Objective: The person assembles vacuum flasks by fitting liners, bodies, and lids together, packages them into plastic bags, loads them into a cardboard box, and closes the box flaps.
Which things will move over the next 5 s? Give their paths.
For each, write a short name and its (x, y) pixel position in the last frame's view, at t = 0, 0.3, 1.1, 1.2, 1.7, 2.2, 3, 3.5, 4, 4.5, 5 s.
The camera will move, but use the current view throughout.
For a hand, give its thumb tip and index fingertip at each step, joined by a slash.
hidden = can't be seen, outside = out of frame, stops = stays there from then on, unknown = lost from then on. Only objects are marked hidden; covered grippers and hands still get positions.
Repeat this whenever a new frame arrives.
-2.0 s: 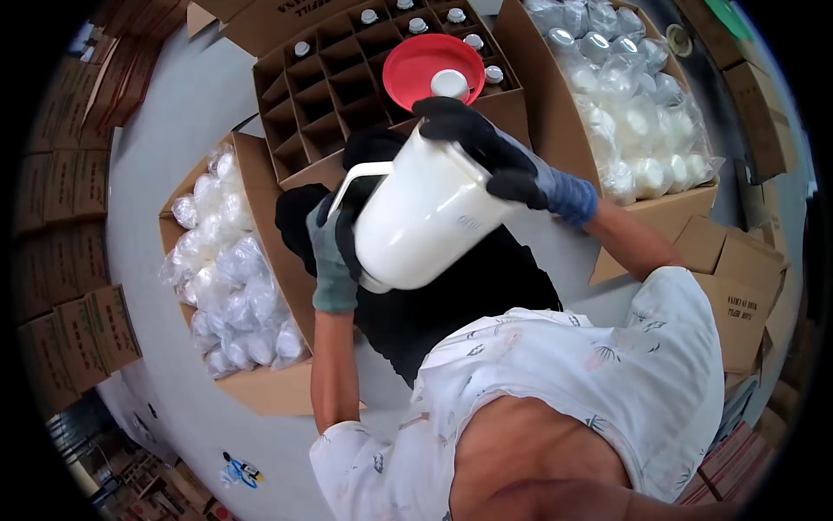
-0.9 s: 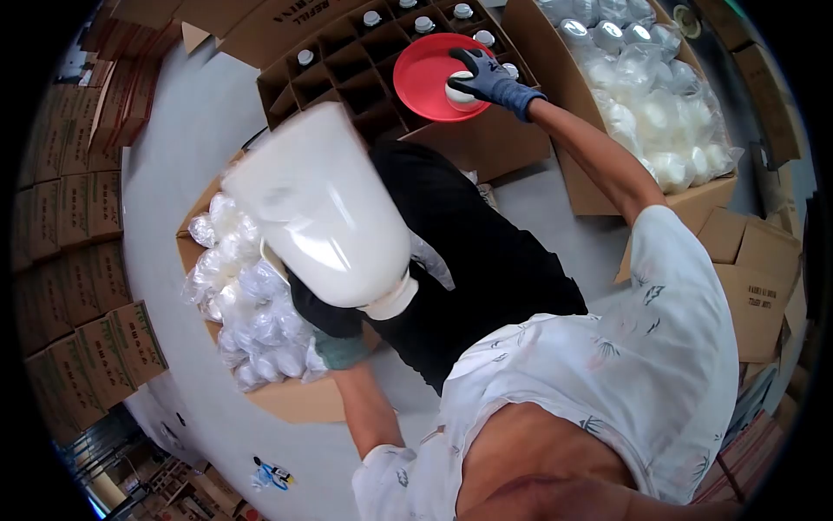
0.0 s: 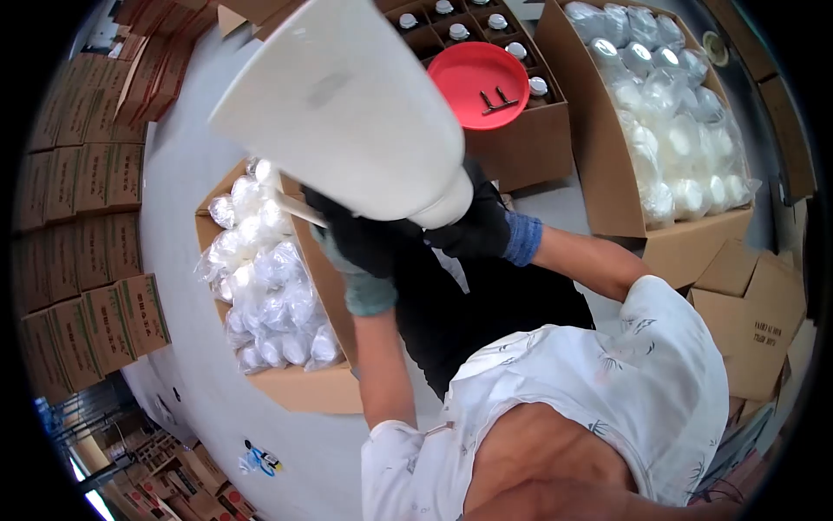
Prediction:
cream vacuum flask with handle: (349, 115) (305, 210) (362, 252) (363, 254) (360, 233) (390, 231) (468, 251) (452, 276) (459, 273) (472, 280) (472, 280)
cream cup lid: (445, 203) hidden hidden hidden hidden hidden (443, 161) (410, 199) (417, 199) (436, 220) (436, 220)
two-pronged metal wrench: (497, 104) (487, 103) (393, 236) (396, 239) (422, 185) (464, 132) (495, 94) stops
clear plastic bag: hidden hidden hidden hidden hidden hidden hidden (706, 101) (701, 48) outside (348, 143)
left hand: (375, 199)/(327, 173) (275, 246)/(276, 228) (298, 242)/(308, 238) (311, 247)/(314, 239) (283, 230)/(288, 215) (308, 214)/(318, 205) (444, 244)/(420, 182) (488, 213)/(474, 198) (456, 203)/(444, 186) (422, 104)/(353, 44) (300, 183)/(313, 162)
right hand: (440, 206)/(414, 178) (475, 103)/(467, 86) (401, 214)/(364, 223) (403, 217)/(366, 228) (438, 164)/(431, 162) (460, 218)/(433, 192) (507, 82)/(509, 72) (706, 93)/(704, 100) (685, 50)/(677, 44) outside (403, 105)/(380, 66)

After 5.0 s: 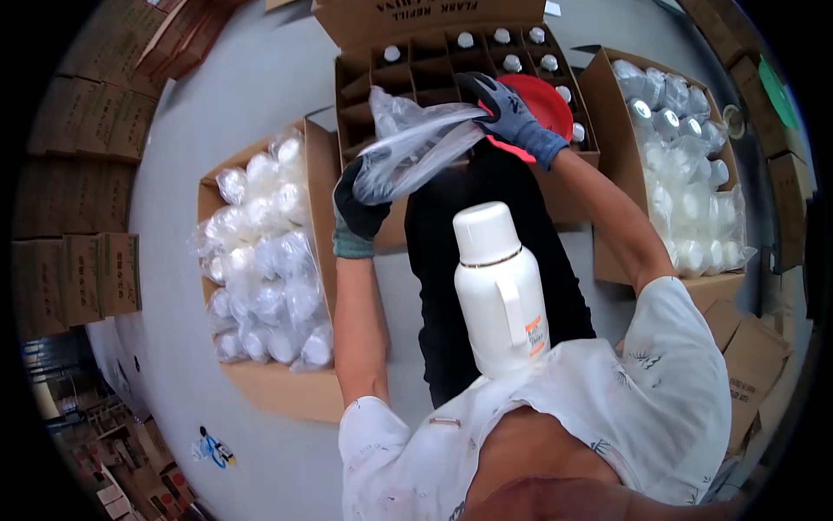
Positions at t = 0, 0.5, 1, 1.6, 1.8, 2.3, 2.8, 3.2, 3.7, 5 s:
cream vacuum flask with handle: (501, 302) (501, 302) (501, 302) (337, 286) (211, 219) (206, 197) hidden hidden hidden hidden
cream cup lid: (485, 233) (485, 233) (485, 233) (276, 316) (180, 274) (193, 195) hidden hidden hidden hidden
clear plastic bag: (410, 143) (492, 287) (502, 298) (342, 290) (208, 221) (203, 197) hidden hidden hidden hidden
cardboard box with red print: (273, 267) (273, 267) (273, 267) (273, 267) (273, 267) (287, 248) (292, 278) (301, 306) (293, 265) (317, 262)
left hand: (351, 171)/(367, 153) (476, 391)/(498, 360) (450, 358)/(450, 342) (348, 345)/(347, 325) (224, 260)/(230, 240) (226, 201)/(220, 194) (395, 369)/(393, 363) (347, 405)/(345, 404) (200, 318)/(191, 318) (247, 288)/(226, 289)
right hand: (470, 121)/(461, 77) (559, 293)/(562, 278) (572, 366)/(559, 356) (412, 275)/(388, 247) (272, 157)/(258, 143) (297, 92)/(301, 97) (288, 167)/(282, 157) (283, 188)/(263, 179) (283, 188)/(263, 180) (343, 215)/(339, 231)

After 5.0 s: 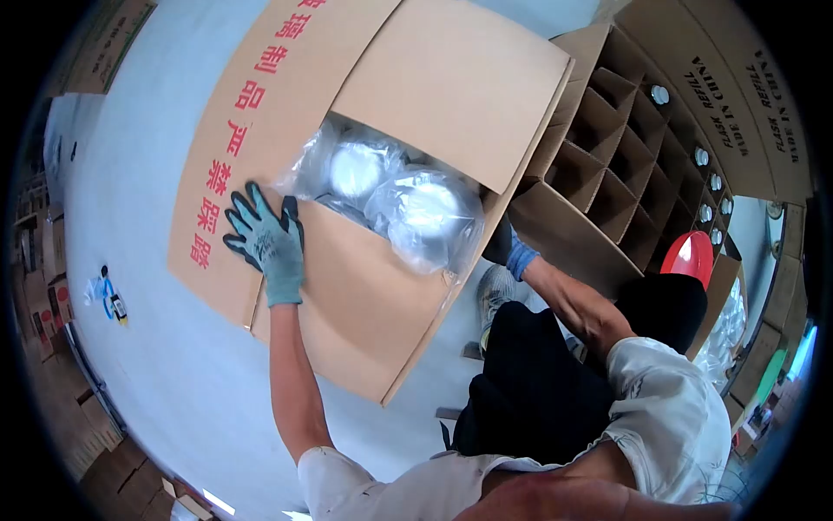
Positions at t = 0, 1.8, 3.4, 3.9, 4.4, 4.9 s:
cardboard box with red print: (377, 189) (340, 179) (291, 76) stops
crumpled clear plastic wrap: hidden hidden (527, 307) (557, 324) (551, 328) (599, 307)
left hand: (290, 201)/(250, 183) (240, 247)/(232, 221) (413, 431)/(400, 422) (437, 386)/(426, 381) (477, 369)/(465, 367) (621, 289)/(615, 269)
right hand: (494, 196)/(467, 203) (429, 251)/(400, 211) (561, 320)/(544, 317) (607, 348)/(604, 326) (614, 340)/(611, 330) (723, 405)/(734, 391)

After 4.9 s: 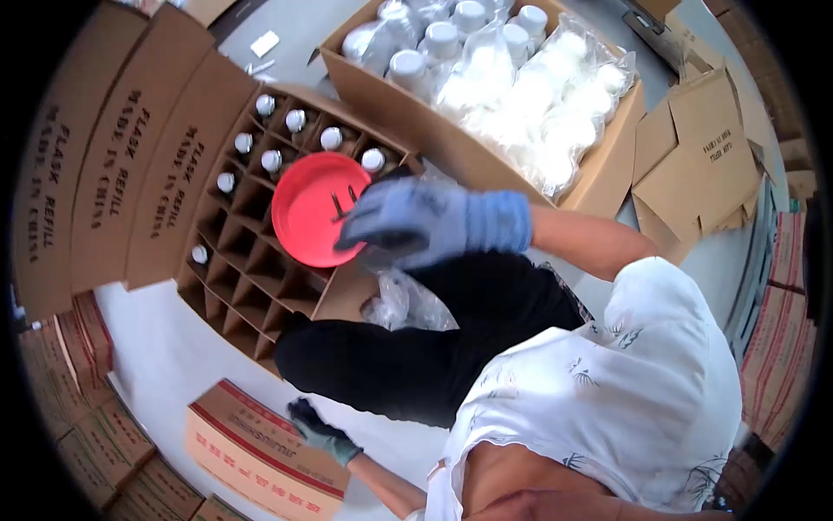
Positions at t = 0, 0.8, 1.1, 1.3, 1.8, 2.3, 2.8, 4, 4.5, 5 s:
pale gray flask body with handle: hidden (515, 25) outside (478, 157) (385, 455) (347, 336) (434, 381) (446, 366) (439, 371) (428, 341)
pale gray cup lid: hidden (524, 16) outside (587, 55) (295, 231) (311, 214) (324, 200) stops
gray ring-shaped flask base: hidden hidden hidden (350, 261) (282, 228) (244, 209) (386, 358) (394, 358) (385, 381) (248, 274)
left hand: (294, 416)/(292, 402) (289, 303)/(277, 285) (495, 181)/(470, 111) (550, 228)/(586, 171) (363, 403)/(352, 384) (355, 396)/(331, 382) (321, 448)/(310, 425) (358, 394)/(351, 364) (388, 436)/(327, 405) (270, 320)/(241, 296)
right hand: (384, 264)/(351, 243) (509, 26)/outside outside (647, 90)/(593, 3) (298, 248)/(275, 211) (347, 288)/(299, 244) (418, 281)/(391, 274) (428, 376)/(399, 371) (415, 366)/(367, 351) (250, 281)/(231, 272)

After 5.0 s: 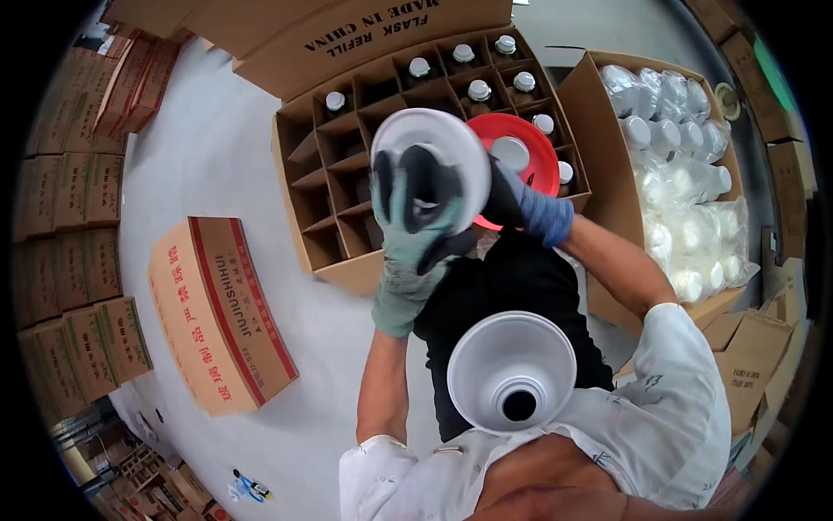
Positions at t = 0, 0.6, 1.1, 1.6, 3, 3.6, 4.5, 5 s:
pale gray flask body with handle: (513, 373) (513, 373) (513, 373) (513, 373) (449, 390) (444, 325) (445, 276) (473, 293)
gray ring-shaped flask base: (431, 167) (479, 157) (479, 157) (479, 157) (479, 157) (479, 157) hidden hidden
silver glass flask liner: (419, 69) (369, 75) (331, 82) (442, 167) (482, 376) (508, 291) (457, 225) (548, 272)
left hand: (455, 235)/(449, 188) (383, 213)/(356, 195) (384, 212)/(356, 194) (421, 230)/(336, 161) (465, 387)/(448, 371) (447, 334)/(426, 310) (477, 294)/(458, 276) (447, 299)/(420, 268)
right hand: (453, 180)/(434, 151) (350, 108)/(341, 89) (333, 75)/(325, 55) (556, 220)/(548, 189) (525, 492)/(566, 459) (577, 395)/(632, 305) (492, 384)/(532, 161) (589, 417)/(674, 302)

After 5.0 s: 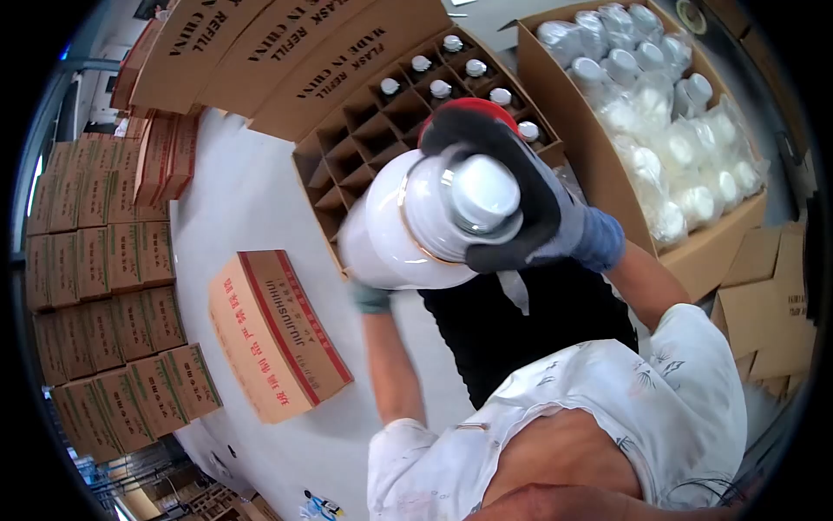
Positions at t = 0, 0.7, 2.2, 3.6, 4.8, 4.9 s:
pale gray flask body with handle: (414, 224) (507, 306) (553, 313) (552, 286) (544, 257) (540, 251)
gray ring-shaped flask base: hidden (445, 142) (575, 283) (626, 269) (611, 234) (606, 226)
silver glass flask liner: (476, 195) (488, 287) hidden hidden hidden hidden
left hand: (392, 230)/(375, 216) (494, 268)/(480, 241) (493, 282)/(484, 254) (504, 263)/(505, 244) (487, 256)/(487, 234) (485, 253)/(485, 227)
right hand: (474, 271)/(454, 131) (453, 146)/(430, 136) (563, 284)/(539, 250) (642, 327)/(605, 245) (621, 270)/(578, 200) (614, 245)/(576, 188)

